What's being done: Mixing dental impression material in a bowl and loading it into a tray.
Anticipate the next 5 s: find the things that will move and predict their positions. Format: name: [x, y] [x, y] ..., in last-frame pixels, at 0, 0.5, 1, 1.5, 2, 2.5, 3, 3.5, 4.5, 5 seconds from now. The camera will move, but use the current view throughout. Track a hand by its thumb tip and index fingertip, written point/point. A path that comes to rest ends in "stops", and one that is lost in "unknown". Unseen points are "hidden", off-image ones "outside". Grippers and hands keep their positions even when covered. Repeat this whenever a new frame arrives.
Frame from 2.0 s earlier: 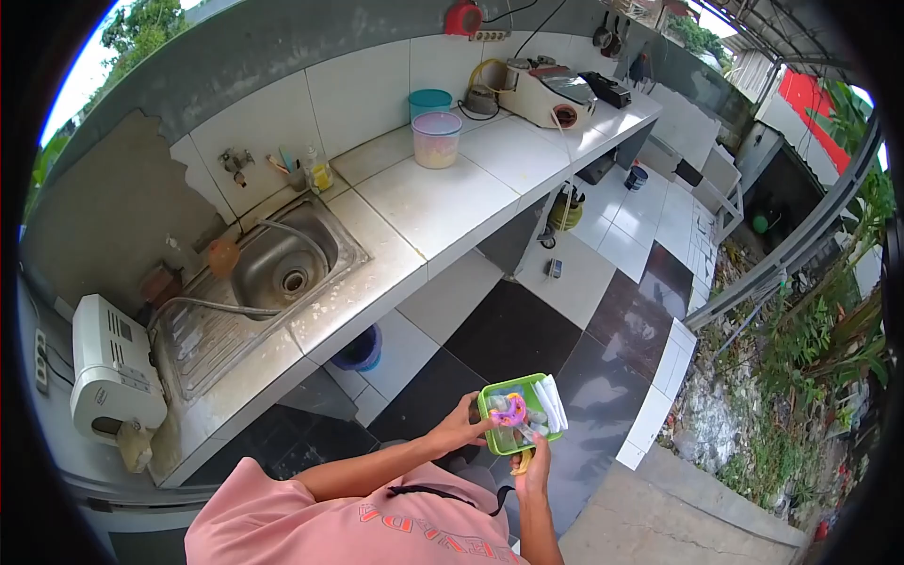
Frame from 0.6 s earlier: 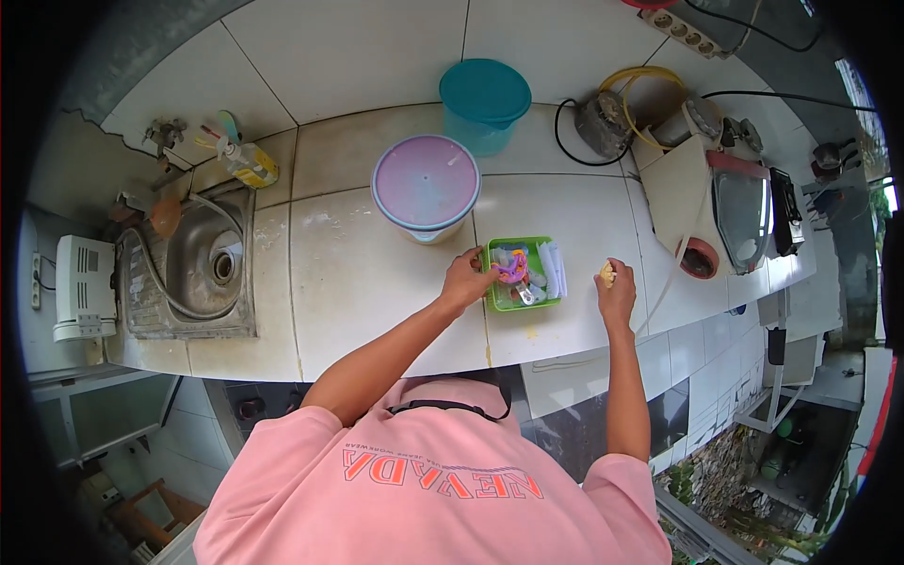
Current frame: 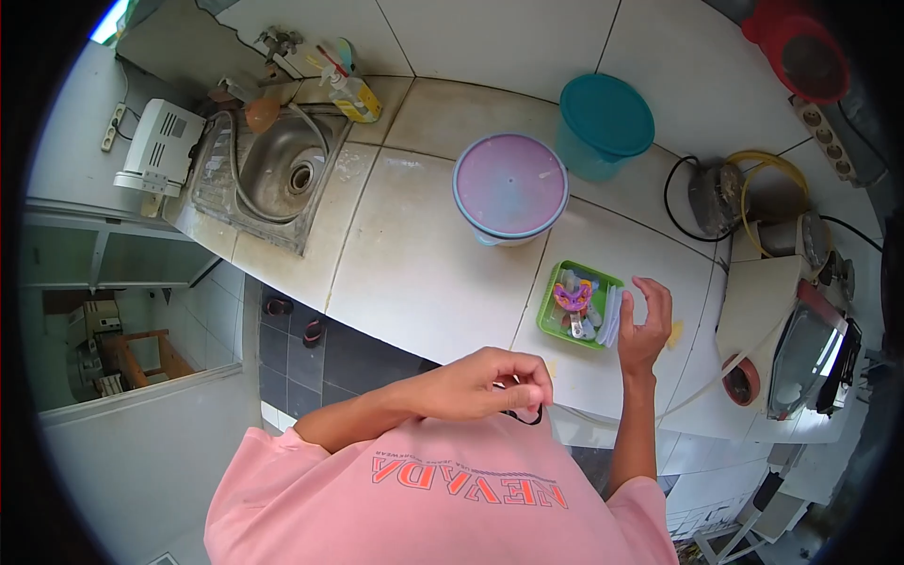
round purple lid: [510, 185] [521, 181] [624, 83] [610, 116] stops
orange mixing bowl: [263, 113] [263, 113] [263, 113] [263, 113] [273, 113] [243, 84] [262, 118] [319, 209] [450, 273] [445, 276]
pink measuring scoop: hidden hidden [531, 204] [531, 204] [560, 213] [556, 202] [542, 212] [531, 190] [505, 224] [520, 211]
left hand: [542, 397]/[544, 404] [488, 255]/[483, 234] [508, 230]/[468, 211] [290, 210]/[275, 204] [292, 112]/[262, 125] [258, 94]/[232, 78] [271, 126]/[255, 109] [296, 197]/[335, 208] [430, 250]/[465, 273] [418, 251]/[455, 262]
right hand: [629, 295]/[637, 281] [529, 234]/[522, 199] [650, 115]/[655, 93] [588, 190]/[588, 166] [586, 224]/[593, 219] [571, 205]/[577, 205] [560, 221]/[560, 218] [559, 213]/[557, 210] [530, 220]/[536, 226] [566, 212]/[558, 225]

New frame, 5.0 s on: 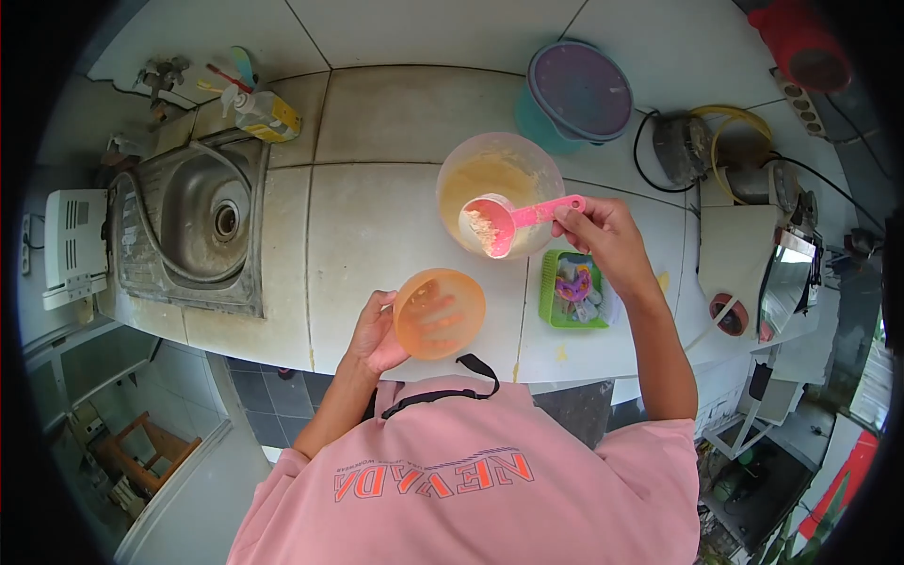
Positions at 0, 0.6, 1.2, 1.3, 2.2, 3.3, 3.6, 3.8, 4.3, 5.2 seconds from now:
orange mixing bowl: [439, 314] [453, 316] [415, 310] [408, 311] [429, 289] [336, 357] [343, 326] [385, 277] hidden hidden
pink measuring scoop: [506, 222] [446, 317] [484, 198] [475, 197] [434, 289] [473, 243] [473, 243] hidden hidden hidden
left hand: [392, 288]/[433, 282] [414, 276]/[451, 274] [383, 283]/[419, 275] [377, 287]/[410, 277] [391, 264]/[429, 261] [329, 309]/[370, 289] [324, 291]/[370, 277] [326, 297]/[374, 299] [343, 454]/[352, 455] [228, 469]/[232, 463]
right hand: [558, 213]/[550, 227] [496, 358]/[475, 338] [511, 210]/[514, 212] [498, 211]/[504, 213] [483, 338]/[473, 316] [391, 321]/[393, 306] [403, 285]/[399, 274] [432, 254]/[430, 253] [161, 290]/[191, 275] [182, 419]/[178, 415]

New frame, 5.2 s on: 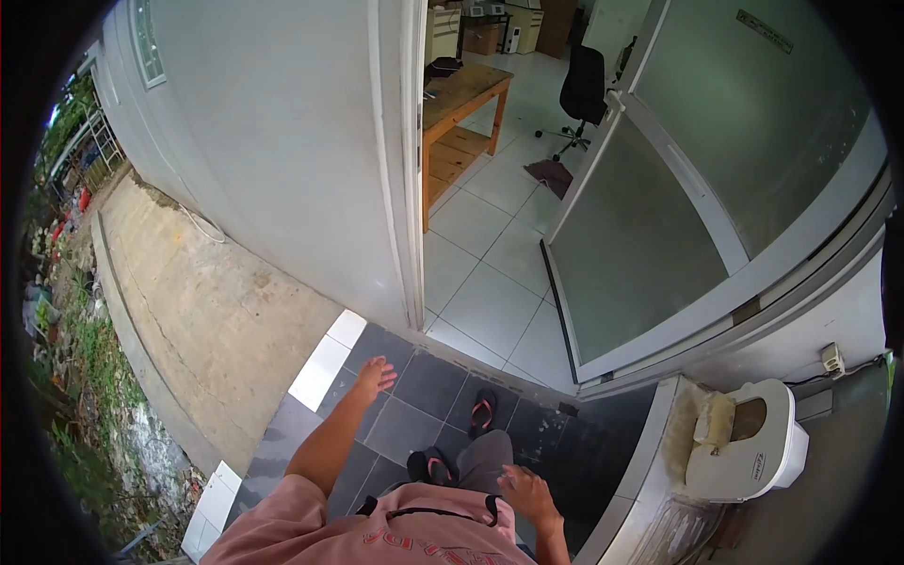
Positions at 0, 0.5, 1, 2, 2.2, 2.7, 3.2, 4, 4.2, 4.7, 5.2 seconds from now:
black office chair with armrests: [583, 92] [583, 92] [583, 92] [583, 92] [583, 92] [594, 79] [591, 102] [596, 127] [596, 127] hidden hidden
left hand: [379, 364]/[380, 366] [332, 259]/[347, 255] [364, 302]/[375, 307] [505, 129]/[503, 133] [535, 93]/[534, 97] [562, 60]/[559, 65] [571, 66]/[569, 77] [506, 81]/[506, 81] [525, 88]/[525, 89] [599, 77]/[599, 80] [578, 89]/[575, 91]
right hand: [499, 485]/[507, 472] [545, 344]/[547, 338] [559, 209]/[558, 210] [571, 99]/[573, 100] [574, 74]/[576, 81] [580, 53]/[583, 54] [573, 78]/[571, 87] [565, 115]/[562, 120] [574, 112]/[570, 115] [599, 114]/[595, 116] [620, 120]/[618, 122]

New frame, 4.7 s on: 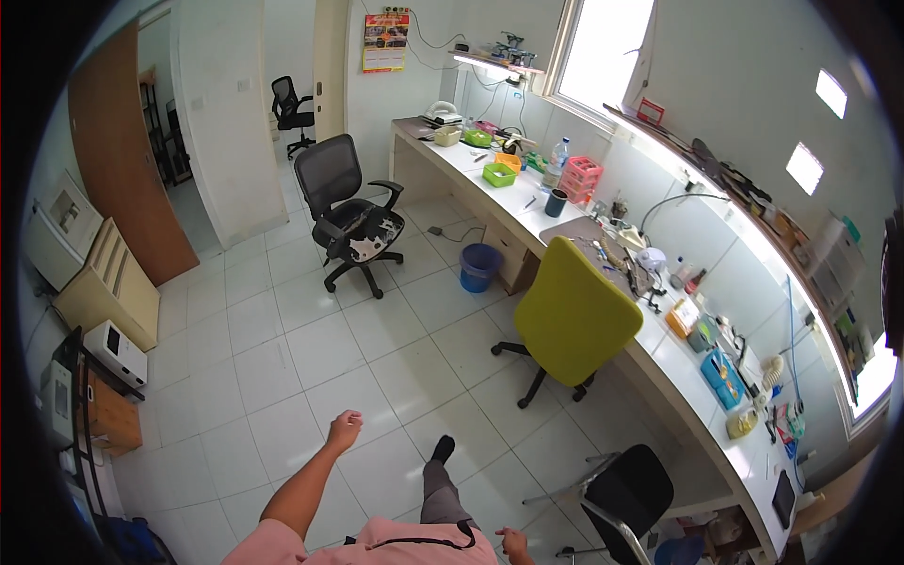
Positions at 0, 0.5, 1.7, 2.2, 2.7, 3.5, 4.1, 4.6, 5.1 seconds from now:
round blue container: hidden hidden [492, 57] [492, 57] [493, 59] hidden hidden [473, 86] [470, 151]
left hand: [358, 418]/[360, 417] [347, 470]/[347, 478] [398, 230]/[398, 233] [463, 68]/[466, 66] [484, 57]/[487, 54] [489, 52]/[488, 51] unknown
right hand: [503, 530]/[496, 533] [494, 443]/[495, 449] unknown

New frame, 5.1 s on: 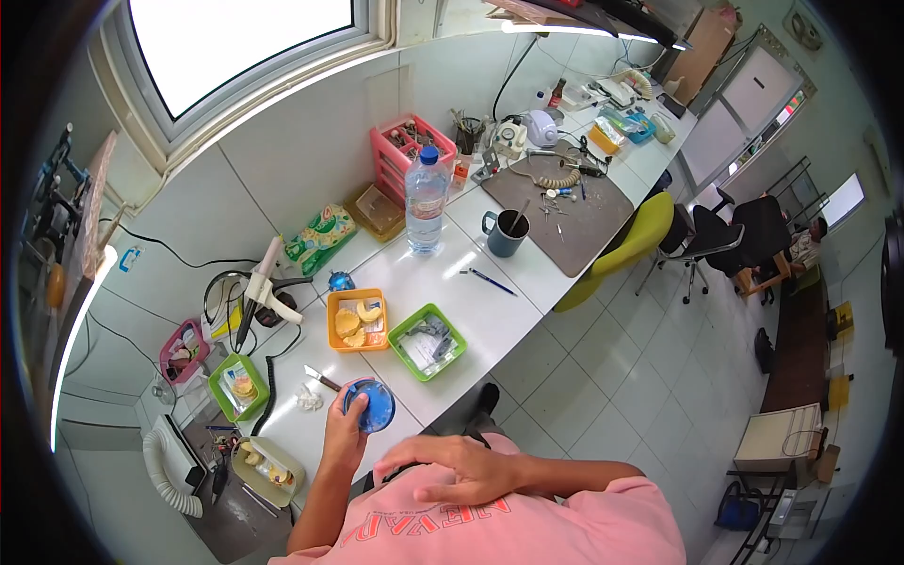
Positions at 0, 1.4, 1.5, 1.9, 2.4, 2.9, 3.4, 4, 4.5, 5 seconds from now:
round blue container: [369, 405] [628, 299] [635, 296] [680, 290] [701, 285] [697, 225] [678, 187] [675, 178] [677, 181] [695, 212]
red-handled pliers: hidden hidden hidden [615, 113] [615, 113] [615, 113] [615, 113] [598, 110] [693, 108] [761, 131]
left hand: [366, 397]/[369, 383] [636, 287]/[640, 283] [644, 286]/[647, 282] [696, 286]/[680, 285] [710, 268]/[702, 279] [702, 210]/[705, 222] [680, 176]/[677, 183] [677, 171]/[670, 172] [675, 170]/[676, 178] [696, 200]/[699, 208]
right hand: [415, 494]/[381, 469] [647, 305]/[645, 306] [651, 303]/[649, 305] [686, 287]/[685, 286] [706, 269]/[704, 271] [699, 214]/[700, 219] [633, 127]/[632, 128] [600, 117]/[596, 113] [700, 110]/[693, 113] [766, 143]/[748, 142]

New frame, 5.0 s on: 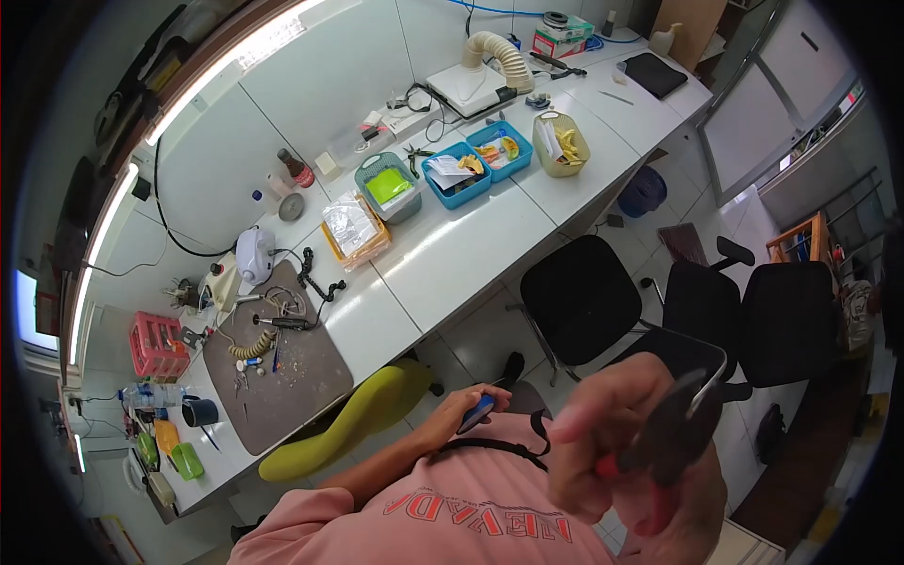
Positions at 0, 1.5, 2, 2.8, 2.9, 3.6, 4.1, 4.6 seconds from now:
round blue container: [477, 412] [584, 272] [533, 211] [521, 202] [521, 203] [703, 444] [670, 538] [721, 501]
red-handled pliers: [661, 452] [651, 249] [596, 172] [593, 147] [593, 146] [739, 442] [702, 557] [746, 509]
left hand: [481, 394]/[508, 398] [585, 269]/[584, 248] [532, 206]/[509, 184] [519, 198]/[499, 177] [520, 199]/[500, 178] [717, 428]/[706, 450] [689, 545]/[675, 539] [730, 506]/[723, 493]
right hand: [644, 530]/[560, 405] [637, 258]/[634, 255] [578, 179]/[593, 179] [584, 156]/[587, 157] [585, 156]/[589, 158] [722, 433]/[713, 438] [693, 547]/[689, 549] [736, 504]/[731, 507]

